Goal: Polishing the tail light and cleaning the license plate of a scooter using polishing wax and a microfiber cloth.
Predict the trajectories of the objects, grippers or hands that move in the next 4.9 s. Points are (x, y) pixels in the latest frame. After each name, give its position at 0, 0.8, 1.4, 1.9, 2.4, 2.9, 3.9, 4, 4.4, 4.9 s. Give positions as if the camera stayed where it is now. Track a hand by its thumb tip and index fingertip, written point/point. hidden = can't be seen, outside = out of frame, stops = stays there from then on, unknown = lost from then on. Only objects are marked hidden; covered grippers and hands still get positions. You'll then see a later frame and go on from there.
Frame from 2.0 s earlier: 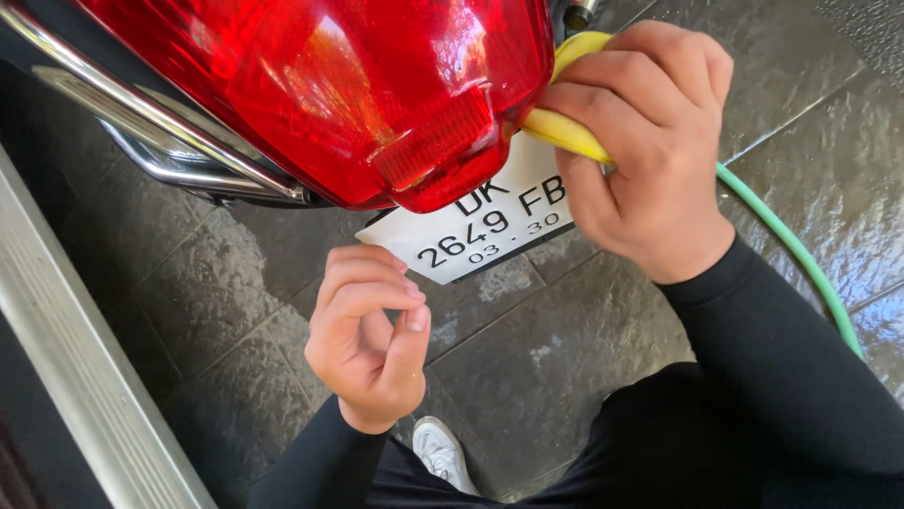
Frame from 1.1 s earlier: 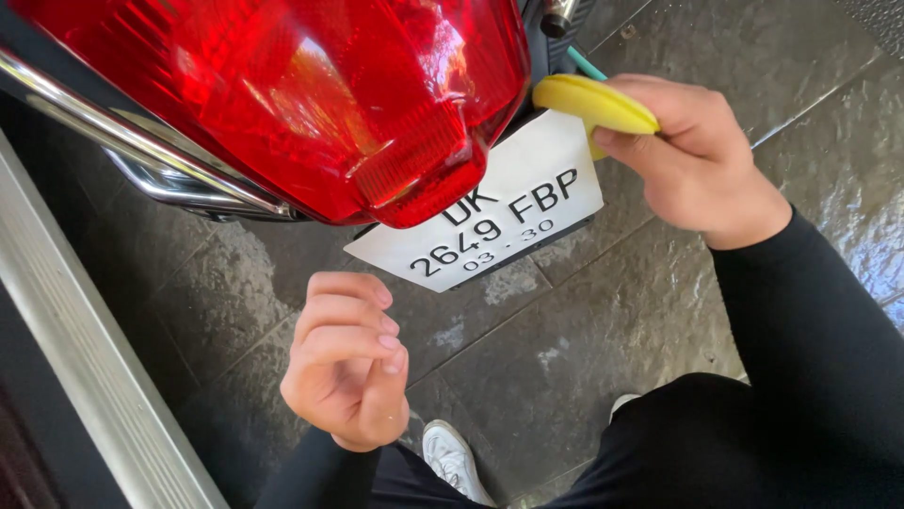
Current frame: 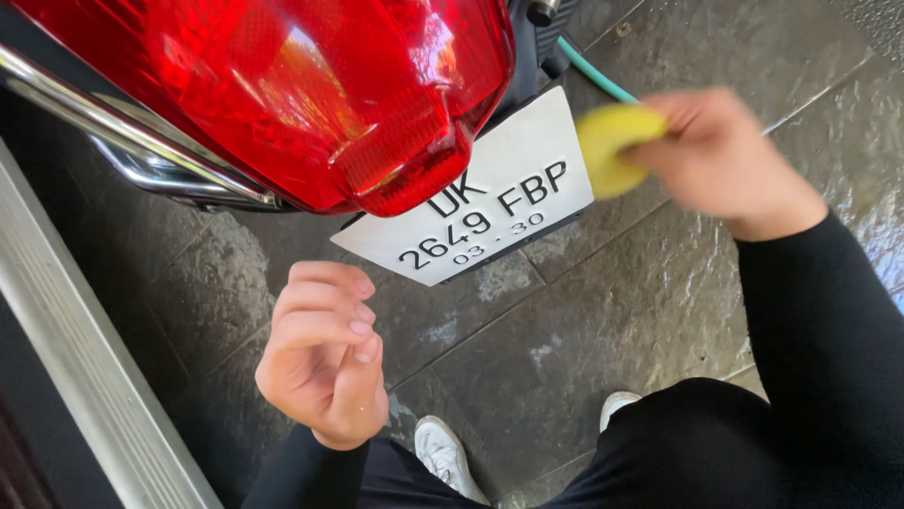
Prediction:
round yellow foam applicator pad: (617, 146) (674, 110) (534, 161) (460, 253) (575, 210) (538, 143) (550, 176) (514, 174) (539, 150) (522, 98)
left hand: (373, 334)/(359, 325) (374, 327)/(361, 322) (376, 329)/(354, 326) (342, 371)/(313, 372) (381, 354)/(366, 355) (392, 339)/(378, 336) (361, 332)/(348, 321) (365, 325)/(352, 315) (351, 332)/(336, 321) (361, 334)/(345, 323)
right hand: (627, 157)/(597, 139) (686, 140)/(660, 125) (546, 190)/(517, 136) (487, 273)/(446, 254) (575, 246)/(541, 225) (522, 192)/(548, 122) (528, 228)/(498, 189) (512, 208)/(507, 150) (550, 172)/(542, 93) (506, 181)/(472, 124)

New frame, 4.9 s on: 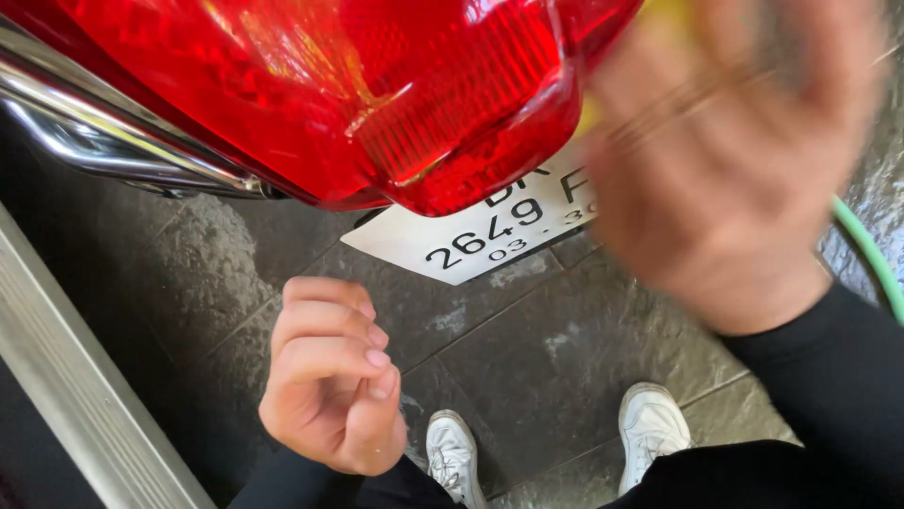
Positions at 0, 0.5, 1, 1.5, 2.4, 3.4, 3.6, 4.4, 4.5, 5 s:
round yellow foam applicator pad: (636, 49) (659, 45) outside (659, 55) (695, 152) outside outside outside outside (767, 38)
left hand: (395, 366)/(376, 354) (409, 354)/(396, 339) (423, 350)/(407, 337) (413, 341)/(402, 329) (410, 358)/(403, 338) (387, 351)/(377, 337) (379, 355)/(366, 338) (358, 371)/(352, 361) stops
right hand: (593, 167)/(559, 87) (649, 89)/(587, 37) (688, 53)/(635, 3) (545, 168)/(517, 148) (703, 135)/(661, 120) outside outside outside outside (834, 101)/(780, 45)

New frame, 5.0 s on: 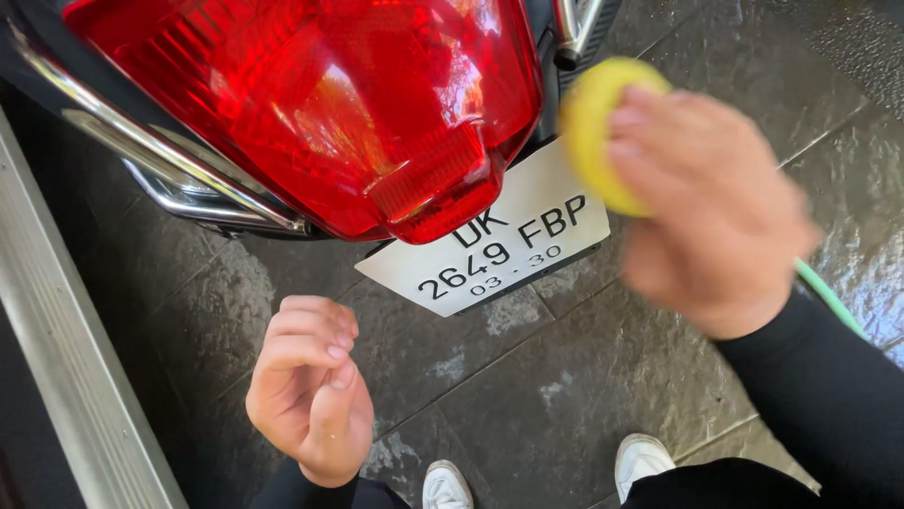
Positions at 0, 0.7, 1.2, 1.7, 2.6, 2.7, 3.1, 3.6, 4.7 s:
round yellow foam applicator pad: (616, 136) (539, 172) (417, 208) (524, 415) hidden hidden hidden hidden hidden
left hand: (348, 368)/(343, 359) (377, 358)/(364, 341) (256, 406)/(278, 375) outside unknown
right hand: (670, 173)/(617, 141) (459, 248)/(409, 208) (373, 295)/(318, 259) (532, 487)/(456, 451) unknown

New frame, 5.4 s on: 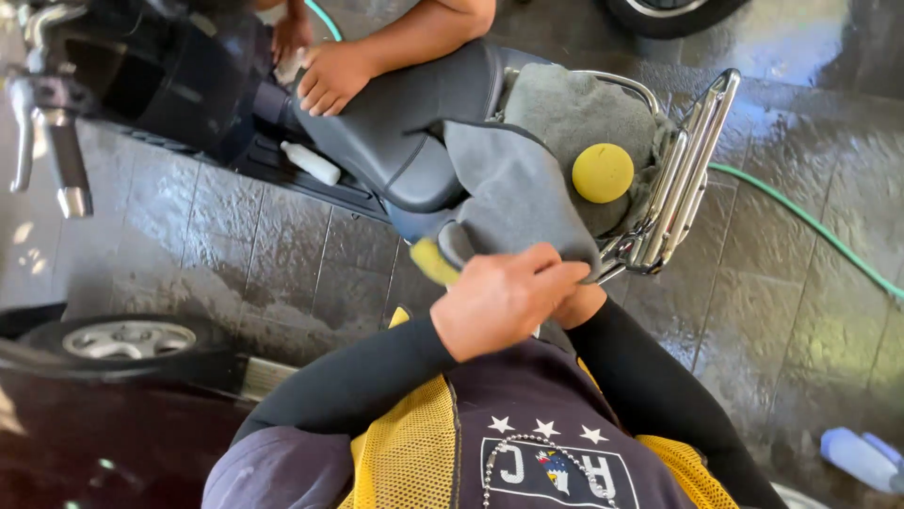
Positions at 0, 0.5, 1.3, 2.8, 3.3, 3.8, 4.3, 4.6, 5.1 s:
gray and yellow microfiber cloth: (508, 205) (626, 423) (612, 486) (551, 389) (543, 358) (529, 368) (596, 419) (705, 431) (845, 419)
left hand: (551, 296)/(575, 274) (611, 383)/(594, 309) (469, 304)/(504, 310) (401, 300)/(404, 290) (415, 272)/(429, 264) (528, 344)/(522, 322) (545, 371)/(550, 349) (541, 372)/(546, 347) (625, 377)/(627, 359)
right hand: (506, 217)/(489, 213) (438, 345)/(407, 336) (557, 386)/(461, 338) (710, 389)/(733, 378) (705, 325)/(669, 302) (641, 408)/(586, 341) (593, 426)/(574, 373) (678, 433)/(680, 402) (809, 431)/(802, 396)

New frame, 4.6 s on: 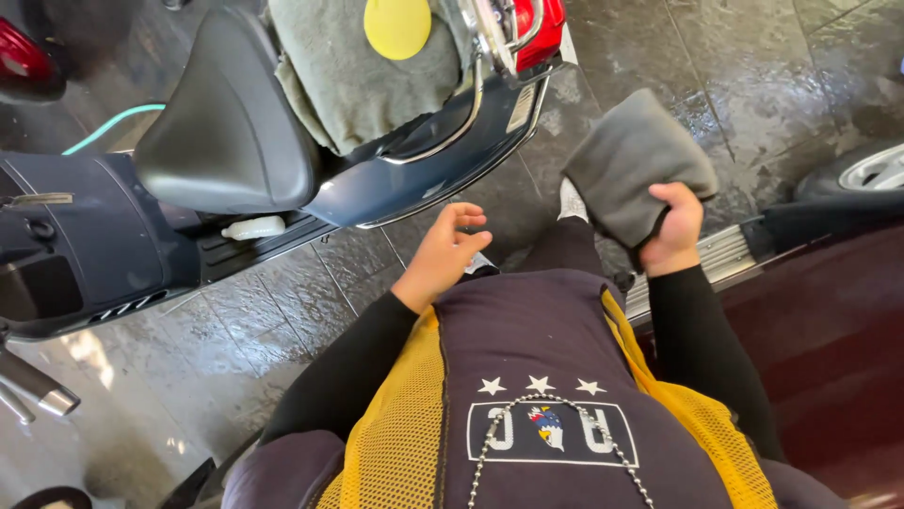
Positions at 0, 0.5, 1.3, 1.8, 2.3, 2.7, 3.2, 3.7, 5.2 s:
gray and yellow microfiber cloth: (638, 167) (748, 77) (733, 6) outside (550, 3) (550, 15) (559, 36) (567, 9) (551, 2)
left hand: (486, 238)/(479, 214) (561, 180)/(555, 164) (623, 52)/(616, 46) (589, 43)/(595, 30) (579, 38)/(580, 39) (576, 40)/(566, 34) (590, 52)/(586, 52) (601, 54)/(595, 58) (595, 61)/(583, 68)
right hand: (660, 188)/(647, 159) (803, 76)/(776, 49) outside outside (566, 26)/(540, 5) (563, 27)/(537, 18) (577, 63)/(551, 55) (557, 15)/outside (596, 29)/(555, 26)

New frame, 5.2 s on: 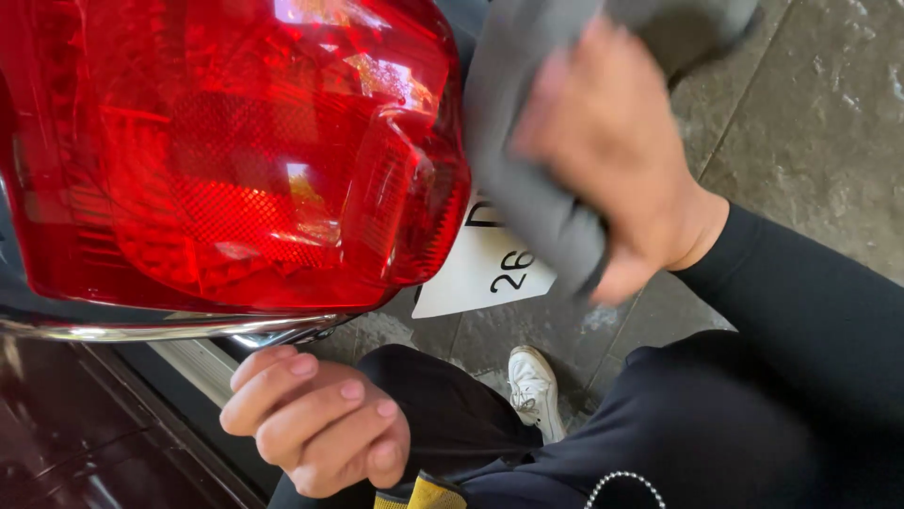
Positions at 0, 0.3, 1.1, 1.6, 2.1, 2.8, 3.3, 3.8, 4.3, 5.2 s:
gray and yellow microfiber cloth: (558, 127) (541, 250) (605, 104) (591, 204) (482, 294) (444, 301) (574, 326) (501, 255) (463, 266) (468, 351)
left hand: (392, 445)/(378, 409) (416, 470)/(410, 422) (447, 466)/(437, 422) (475, 434)/(469, 411) (436, 369)/(385, 321) (429, 363)/(418, 315) outside/(400, 479) (394, 328)/(416, 330) (423, 325)/(434, 307) (438, 365)/(430, 357)
right hand: (577, 319)/(503, 203) (565, 282)/(497, 258) (574, 227)/(544, 176) (607, 285)/(547, 253) (486, 330)/(467, 267) (451, 330)/(431, 277) (623, 426)/(610, 292) (487, 295)/(450, 261) (454, 294)/(450, 257) (472, 354)/(483, 309)

